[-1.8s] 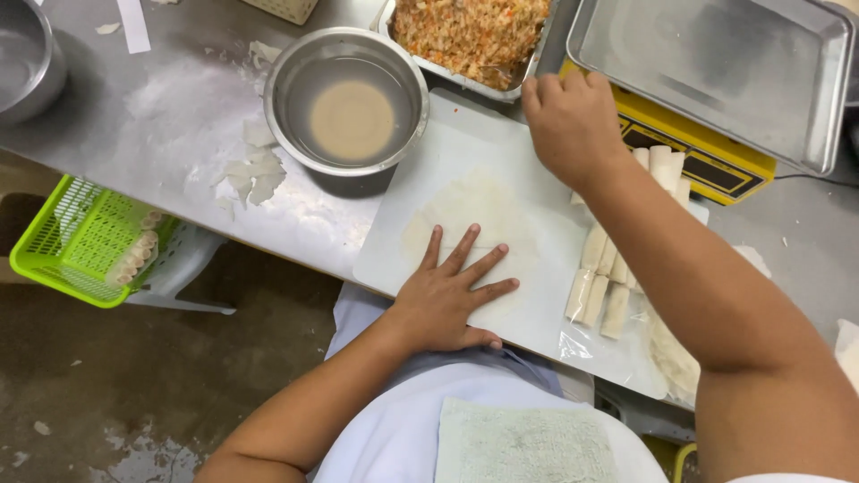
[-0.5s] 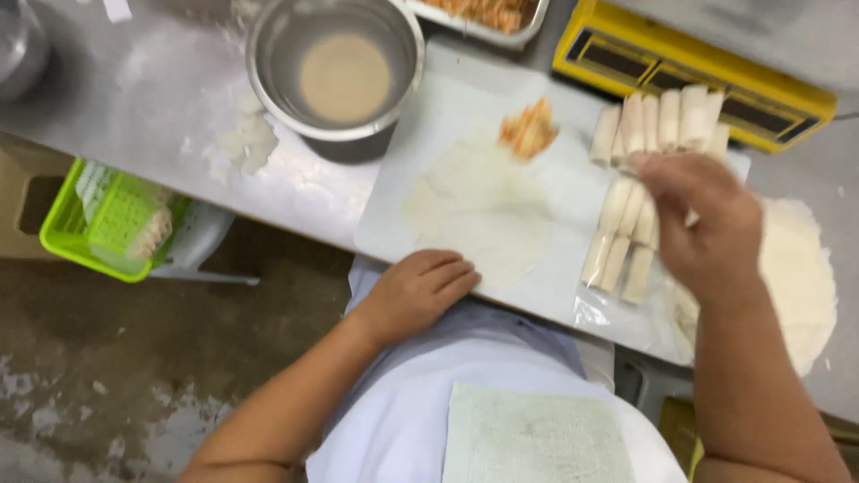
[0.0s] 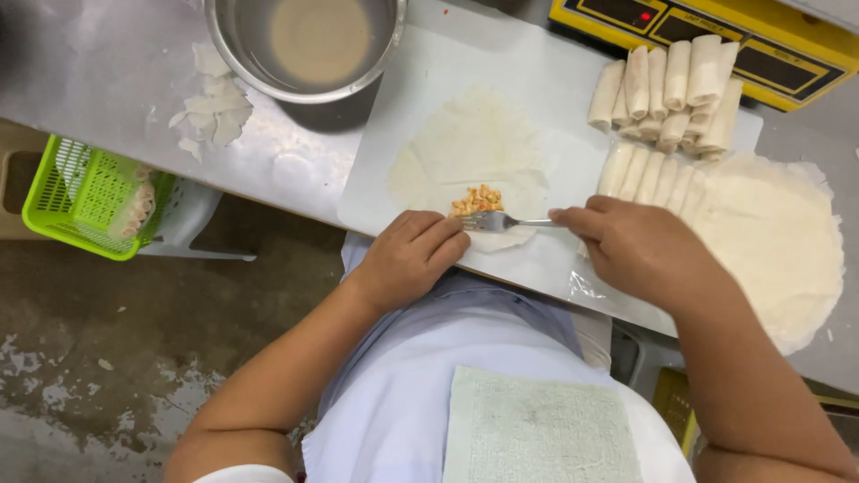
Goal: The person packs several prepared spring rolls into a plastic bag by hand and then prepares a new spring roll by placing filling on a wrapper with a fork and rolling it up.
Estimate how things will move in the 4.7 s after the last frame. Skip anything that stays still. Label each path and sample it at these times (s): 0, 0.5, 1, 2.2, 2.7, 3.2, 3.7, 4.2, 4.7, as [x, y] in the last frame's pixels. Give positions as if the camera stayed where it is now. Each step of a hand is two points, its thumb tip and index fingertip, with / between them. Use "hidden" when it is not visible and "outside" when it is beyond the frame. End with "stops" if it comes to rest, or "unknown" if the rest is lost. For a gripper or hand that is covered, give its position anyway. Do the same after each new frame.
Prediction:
metal fork: [517, 221] [528, 209] [509, 192] outside stops
thin spring roll wrapper: [470, 168] [470, 168] [470, 168] [460, 184] [465, 193] [459, 189] [483, 195] [478, 191] [474, 193]
left hand: [452, 236]/[461, 242] [448, 237]/[463, 234] [457, 248]/[467, 257] [463, 242]/[460, 236] [440, 222]/[437, 216] [435, 246]/[431, 231] [458, 242]/[467, 233] [464, 246]/[475, 237] [469, 232]/[464, 225]
right hand: [597, 237]/[556, 216] [617, 211]/[579, 201] [597, 204]/[555, 190] [473, 243]/[475, 228] [511, 195]/[503, 174] [469, 237]/[447, 208] [520, 259]/[506, 224] [489, 258]/[475, 241] [482, 229]/[484, 224]

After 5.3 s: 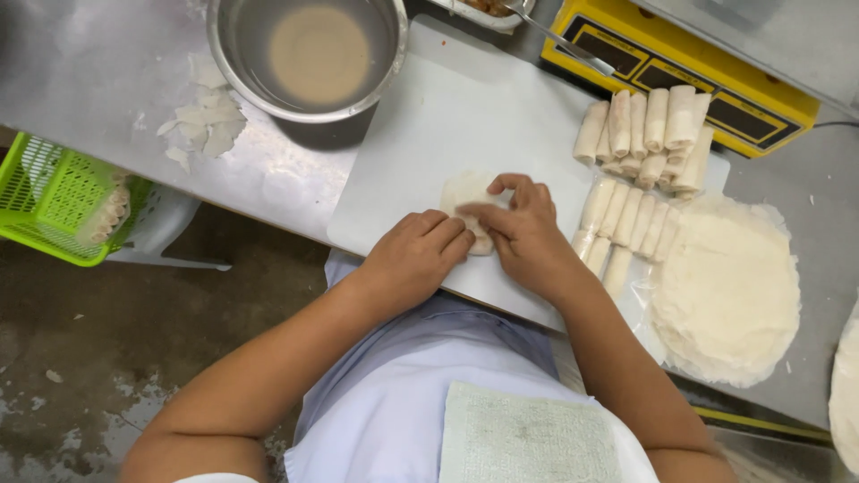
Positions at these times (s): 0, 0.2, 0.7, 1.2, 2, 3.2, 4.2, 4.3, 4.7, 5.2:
thin spring roll wrapper: [470, 215] [467, 216] [471, 231] [472, 241] [470, 236] [474, 233] [484, 195] [480, 197] [644, 245] [655, 225]
left hand: [461, 248]/[467, 235] [459, 244]/[464, 236] [438, 255]/[462, 253] [455, 276]/[465, 268] [455, 285]/[459, 272] [456, 250]/[453, 239] [468, 157]/[465, 162] [469, 198]/[473, 181] [516, 248]/[528, 230] [526, 264]/[536, 259]
right hand: [481, 221]/[466, 208] [464, 193]/[461, 150] [426, 66]/[367, 50] [555, 222]/[478, 206] [487, 277]/[475, 253] [478, 258]/[482, 240] [507, 157]/[506, 162] [489, 205]/[491, 184] [635, 264]/[659, 244] [766, 290]/[766, 274]

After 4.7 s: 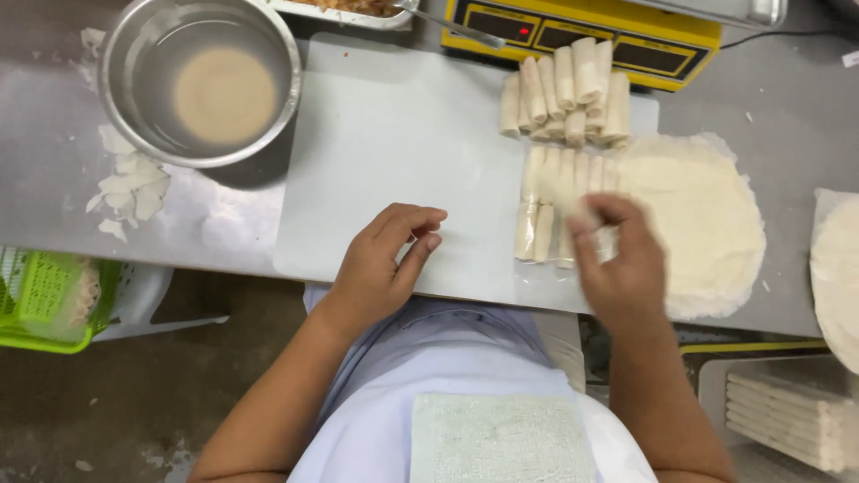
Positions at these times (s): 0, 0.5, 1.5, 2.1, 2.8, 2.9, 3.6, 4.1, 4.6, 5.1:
metal fork: [452, 27] [452, 27] [452, 27] [452, 27] [452, 27] [452, 27] [452, 27] [452, 27] [400, 4] outside
thin spring roll wrapper: [574, 208] [587, 185] [587, 185] [587, 185] [587, 185] [587, 185] [587, 185] [587, 185] hidden hidden
thin spring roll wrapper: [687, 224] [687, 224] [687, 224] [698, 216] [744, 209] [815, 201] [527, 184] [396, 206] [377, 194] [377, 194]
left hand: [441, 243]/[447, 223] [460, 255]/[471, 248] [559, 267]/[566, 256] [615, 263]/[624, 253] [612, 265]/[624, 257] [610, 266]/[623, 262] [499, 154]/[486, 162] [359, 306]/[380, 296] [443, 309]/[443, 238] [437, 315]/[439, 243]
right hand: [566, 229]/[583, 204] [703, 223]/[701, 207] [669, 219]/[665, 225] [664, 247]/[666, 246] [821, 213]/[819, 208] outside [593, 171]/[591, 143] [487, 222]/[474, 221] [457, 45]/[442, 25] [428, 15]/outside

